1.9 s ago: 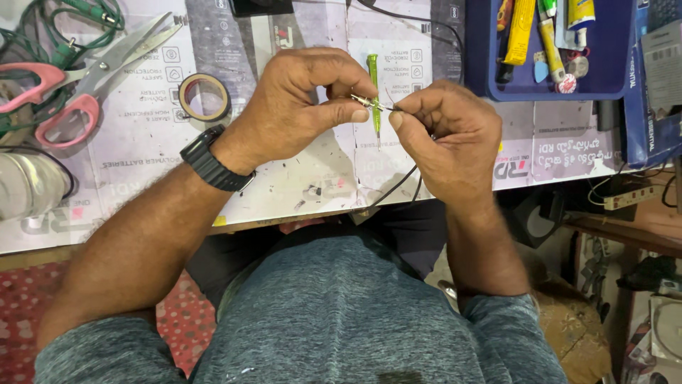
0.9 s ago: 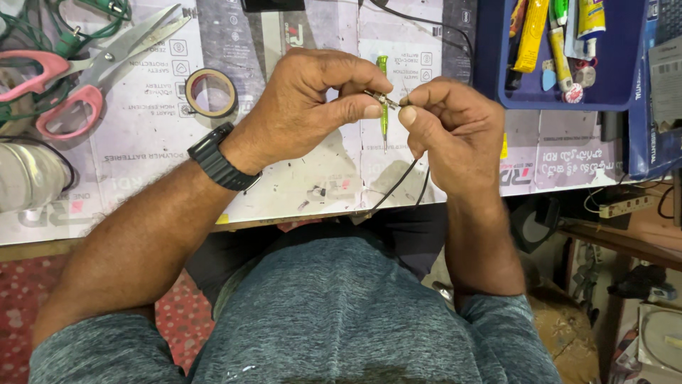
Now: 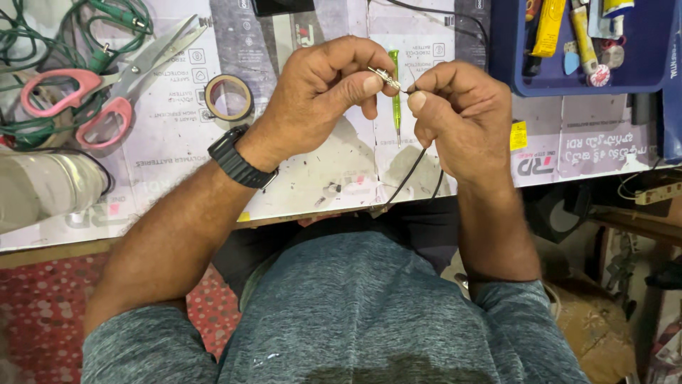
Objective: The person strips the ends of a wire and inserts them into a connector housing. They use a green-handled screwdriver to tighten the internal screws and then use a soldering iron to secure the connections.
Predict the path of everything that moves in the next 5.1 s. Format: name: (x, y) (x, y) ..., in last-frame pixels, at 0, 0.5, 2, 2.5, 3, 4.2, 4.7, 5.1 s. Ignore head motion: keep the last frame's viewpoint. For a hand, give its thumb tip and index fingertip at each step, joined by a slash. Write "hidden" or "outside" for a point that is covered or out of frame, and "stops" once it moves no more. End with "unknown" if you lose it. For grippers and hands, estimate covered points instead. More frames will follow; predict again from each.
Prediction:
right hand: (417, 95)/(418, 93) (415, 91)/(419, 94) (414, 93)/(419, 97) (413, 92)/(417, 96) (411, 92)/(416, 95) (405, 93)/(410, 95) (404, 100)/(407, 90) (403, 101)/(407, 93)

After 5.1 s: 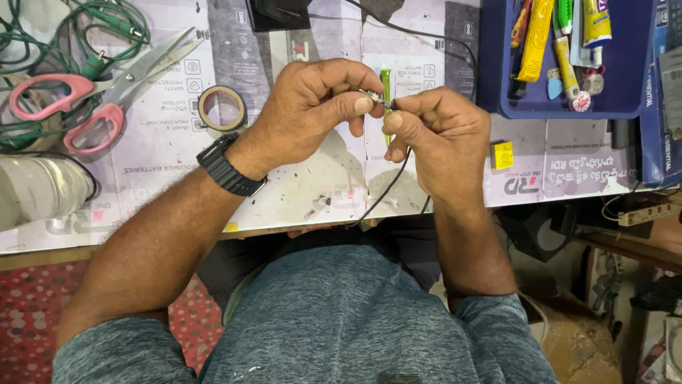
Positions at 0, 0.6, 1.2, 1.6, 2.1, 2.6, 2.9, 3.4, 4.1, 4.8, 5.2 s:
small metal connector plug: (375, 97) (374, 97) (370, 97) (371, 97) (345, 99) (367, 109) (368, 111) hidden hidden hidden hidden
thin black wire: (399, 174) (390, 178) (382, 181) (383, 182) (391, 177) (391, 176) (389, 175) (387, 178) (396, 214) (405, 227) (398, 226)
left hand: (369, 103)/(380, 90) (368, 102)/(378, 88) (364, 97)/(375, 89) (363, 94)/(372, 84) (344, 103)/(349, 90) (358, 113)/(369, 99) (361, 115)/(370, 100) (352, 113)/(363, 100) (400, 168)/(385, 163) (390, 189)/(382, 186) (389, 183)/(388, 191)
right hand: (395, 116)/(399, 108) (393, 113)/(392, 109) (387, 113)/(385, 113) (388, 112)/(385, 114) (399, 118)/(400, 112) (401, 118)/(402, 112) (399, 121)/(400, 114) (402, 122)/(404, 117) (396, 168)/(397, 163) (400, 181)/(401, 178) (401, 182)/(400, 178)

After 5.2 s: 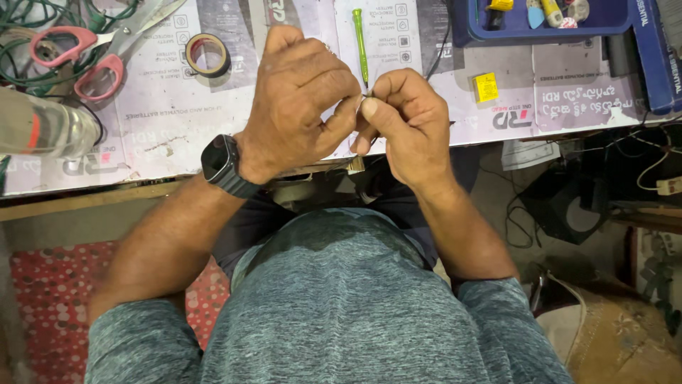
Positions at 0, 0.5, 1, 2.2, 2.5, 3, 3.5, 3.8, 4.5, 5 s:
left hand: (355, 93)/(351, 94) (362, 95)/(356, 95) (373, 86)/(362, 91) (363, 72)/(361, 74) (355, 65)/(363, 67) (378, 83)/(370, 84) (369, 77)/(364, 88) (371, 86)/(372, 76) (362, 72)/(354, 76) (360, 71)/(348, 76)
right hand: (371, 102)/(371, 99) (385, 97)/(384, 85) (404, 77)/(393, 72) (378, 84)/(380, 82) (382, 91)/(379, 85) (388, 86)/(384, 87) (384, 89)/(379, 82) (385, 88)/(379, 86) (375, 96)/(369, 85) (364, 102)/(368, 86)

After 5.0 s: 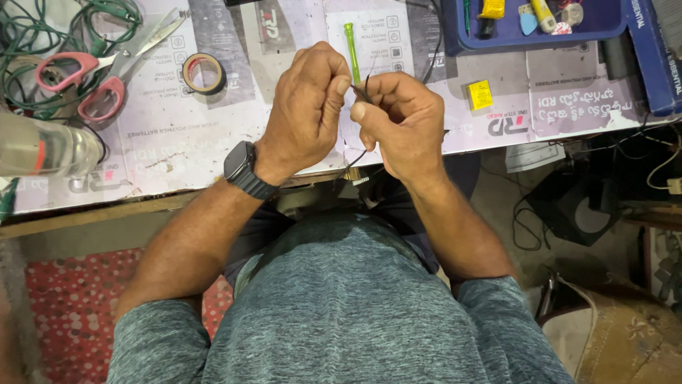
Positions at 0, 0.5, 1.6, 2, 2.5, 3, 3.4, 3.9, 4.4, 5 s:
small metal connector plug: hidden hidden (319, 75) (334, 81) (337, 68) (344, 45) (339, 40) (334, 32) (336, 39) (337, 43)
thin black wire: (360, 156) (360, 154) (378, 142) (380, 140) (383, 135) (378, 120) (373, 121) (368, 112) (371, 117) (369, 119)
left hand: (350, 77)/(340, 82) (348, 74)/(338, 86) (310, 71)/(303, 66) (343, 98)/(315, 73) (330, 74)/(328, 70) (338, 54)/(332, 49) (337, 50)/(333, 26) (326, 35)/(332, 26) (325, 42)/(329, 34) (329, 44)/(332, 39)
right hand: (357, 107)/(361, 92) (357, 106)/(359, 92) (363, 82)/(363, 81) (368, 78)/(368, 78) (373, 70)/(373, 69) (362, 43)/(361, 41) (361, 39)/(362, 36) (363, 41)/(362, 38) (365, 53)/(369, 53) (360, 55)/(362, 55)

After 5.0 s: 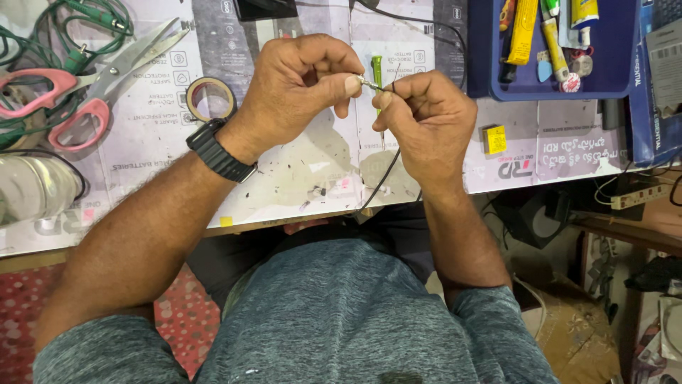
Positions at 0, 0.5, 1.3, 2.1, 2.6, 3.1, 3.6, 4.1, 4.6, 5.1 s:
small metal connector plug: (365, 82) (367, 82) (367, 85) (364, 90) (361, 90) (363, 93) (362, 92) (363, 94) (361, 93) (352, 77)
left hand: (357, 83)/(359, 74) (357, 82)/(359, 75) (355, 84)/(359, 76) (355, 89)/(360, 80) (353, 92)/(361, 82) (353, 89)/(361, 82) (353, 87)/(359, 87) (356, 89)/(358, 90) (355, 88)/(357, 90) (347, 75)/(347, 74)
right hand: (386, 94)/(390, 95) (385, 92)/(390, 93) (382, 98)/(383, 96) (379, 101)/(380, 100) (377, 102)/(378, 104) (377, 102)/(377, 100) (376, 101)/(376, 97) (374, 100)/(374, 99) (370, 99)/(375, 99) (386, 97)/(386, 96)

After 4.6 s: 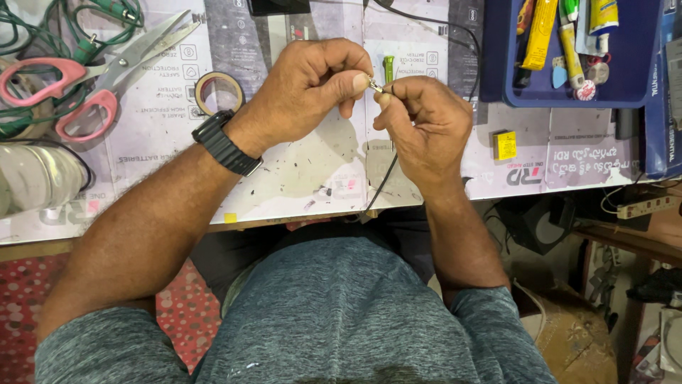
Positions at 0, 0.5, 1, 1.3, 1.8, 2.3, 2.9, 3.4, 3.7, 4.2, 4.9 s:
small metal connector plug: (375, 86) (366, 70) (343, 101) hidden hidden hidden hidden hidden hidden hidden (350, 98)
thin black wire: (389, 171) (397, 161) (395, 154) (392, 152) (390, 158) (394, 158) (394, 156) (391, 161) (385, 163) stops
left hand: (369, 81)/(371, 84) (361, 68)/(361, 67) (341, 88)/(345, 77) (380, 86)/(376, 69) (382, 77)/(374, 79) (370, 82)/(354, 83) (362, 76)/(354, 76) (360, 78)/(351, 81) (359, 76)/(351, 80) (364, 64)/(370, 62) (382, 79)/(385, 67)
right hand: (383, 94)/(388, 94) (399, 92)/(400, 91) (408, 88)/(407, 83) (397, 87)/(397, 82) (388, 84)/(390, 78) (391, 84)/(393, 79) (397, 81)/(398, 77) (391, 84)/(392, 80) (378, 86)/(377, 69) (391, 76)/(388, 72) (391, 75)/(388, 81)

